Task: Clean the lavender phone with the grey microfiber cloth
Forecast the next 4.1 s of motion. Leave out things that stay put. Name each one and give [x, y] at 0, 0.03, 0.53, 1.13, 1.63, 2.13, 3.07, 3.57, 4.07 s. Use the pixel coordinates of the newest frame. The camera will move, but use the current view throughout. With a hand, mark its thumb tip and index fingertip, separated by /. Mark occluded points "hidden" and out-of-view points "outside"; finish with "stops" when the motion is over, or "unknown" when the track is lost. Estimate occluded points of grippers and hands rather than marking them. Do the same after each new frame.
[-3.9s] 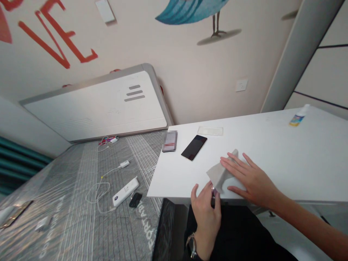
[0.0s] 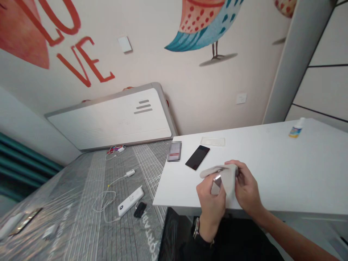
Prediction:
lavender phone: [219, 181] [219, 179] [223, 176] [227, 180] [227, 181] [223, 181] [224, 179] [223, 179] [226, 174]
grey microfiber cloth: [226, 175] [226, 172] [229, 164] [221, 177] [223, 177] [222, 176] [223, 171] [223, 174] [213, 186]
left hand: [224, 180]/[224, 177] [224, 177]/[224, 175] [226, 183]/[227, 179] [223, 186]/[228, 188] [222, 187]/[228, 192] [221, 184]/[227, 188] [223, 183]/[226, 185] [223, 183]/[227, 184] [223, 180]/[221, 177]
right hand: [229, 175]/[226, 166] [229, 172]/[227, 164] [230, 167]/[228, 159] [222, 182]/[219, 163] [229, 178]/[220, 170] [224, 176]/[218, 166] [228, 170]/[221, 167] [228, 173]/[224, 158] [216, 191]/[212, 171]

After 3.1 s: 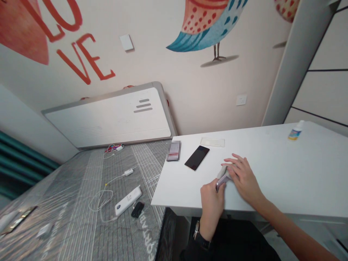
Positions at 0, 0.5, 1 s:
grey microfiber cloth: [223, 172] [223, 175] [212, 187]
left hand: [223, 184]/[226, 186] [222, 184]/[226, 185] [223, 181]/[220, 178]
right hand: [228, 170]/[221, 168] [227, 174]/[223, 159] [215, 192]/[211, 172]

